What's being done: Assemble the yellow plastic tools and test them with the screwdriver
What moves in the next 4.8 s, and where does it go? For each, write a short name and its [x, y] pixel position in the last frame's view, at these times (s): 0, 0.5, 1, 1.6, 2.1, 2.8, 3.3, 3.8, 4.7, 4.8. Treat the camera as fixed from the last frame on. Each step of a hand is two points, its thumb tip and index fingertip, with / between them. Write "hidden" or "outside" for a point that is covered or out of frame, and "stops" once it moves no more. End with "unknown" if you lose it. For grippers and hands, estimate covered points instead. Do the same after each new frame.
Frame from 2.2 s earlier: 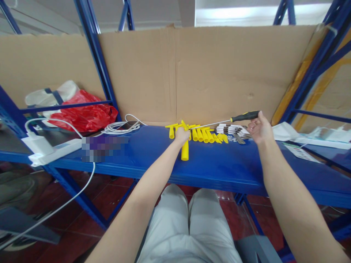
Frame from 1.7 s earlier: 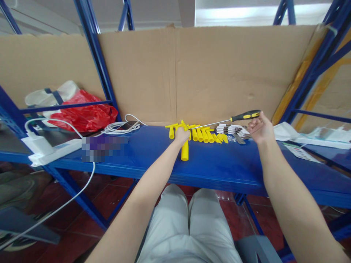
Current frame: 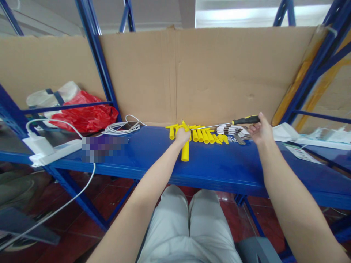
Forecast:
black and yellow screwdriver: [234, 123] [235, 126] [221, 131] [202, 145] [205, 145] stops
yellow plastic T-shaped scraper: [186, 143] [186, 143] [187, 143] [188, 142] [191, 143] [196, 144] [199, 143] [205, 137] stops
left hand: [188, 133]/[191, 135] [187, 132]/[190, 132] [188, 131]/[190, 131] [188, 128]/[188, 128] [194, 138]/[196, 127] [198, 141]/[206, 132] [200, 142]/[208, 136] stops
right hand: [258, 112]/[261, 122] [260, 116]/[262, 118] [239, 119]/[243, 124] [216, 143]/[223, 144] [234, 137]/[232, 141] [233, 142]/[230, 143] [231, 144]/[232, 144] [212, 135]/[214, 136] stops

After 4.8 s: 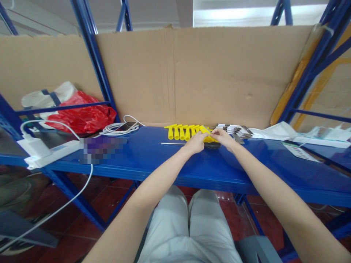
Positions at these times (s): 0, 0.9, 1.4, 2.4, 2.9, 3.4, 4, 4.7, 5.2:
yellow plastic T-shaped scraper: [204, 137] [205, 137] [205, 137] [196, 139] [198, 141] [198, 141] [198, 141] [201, 144] [201, 144]
left hand: [200, 142]/[209, 135] [197, 141]/[210, 131] [197, 140]/[208, 131] [201, 137]/[198, 122] [203, 139]/[201, 125] [205, 140]/[203, 127] [206, 142]/[204, 127] [209, 143]/[209, 130] [209, 145]/[210, 131]
right hand: [209, 135]/[211, 134] [211, 130]/[212, 134] [211, 130]/[212, 133] [235, 140]/[234, 141] [235, 139]/[233, 140] [234, 140]/[231, 138] [229, 135]/[226, 135] [209, 130]/[211, 131] [208, 130]/[211, 129]

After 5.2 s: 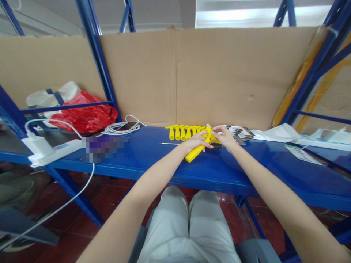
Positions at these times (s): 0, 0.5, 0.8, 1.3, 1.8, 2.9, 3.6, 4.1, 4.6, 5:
black and yellow screwdriver: [213, 145] [213, 145] [213, 145] [201, 145] [221, 129] [247, 124] stops
yellow plastic T-shaped scraper: [202, 145] [202, 144] [198, 140] [191, 138] [190, 138] [195, 142] stops
left hand: [210, 146]/[211, 131] [209, 145]/[211, 131] [205, 138]/[202, 125] [196, 134]/[192, 126] [195, 132]/[190, 123] [199, 140]/[196, 130] stops
right hand: [209, 131]/[212, 130] [210, 130]/[211, 130] [212, 129]/[216, 128] [212, 149]/[211, 146] [234, 118]/[236, 123] [273, 119]/[272, 119] stops

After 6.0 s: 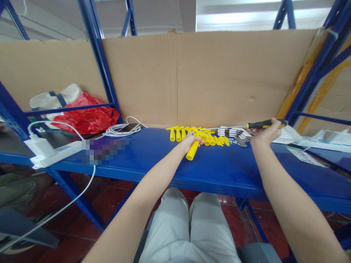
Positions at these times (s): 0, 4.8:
black and yellow screwdriver: [248, 126] [231, 122]
yellow plastic T-shaped scraper: [195, 143] [187, 140]
left hand: [201, 141]/[198, 131] [190, 134]/[185, 123]
right hand: [274, 121]/[274, 121] [261, 113]/[258, 119]

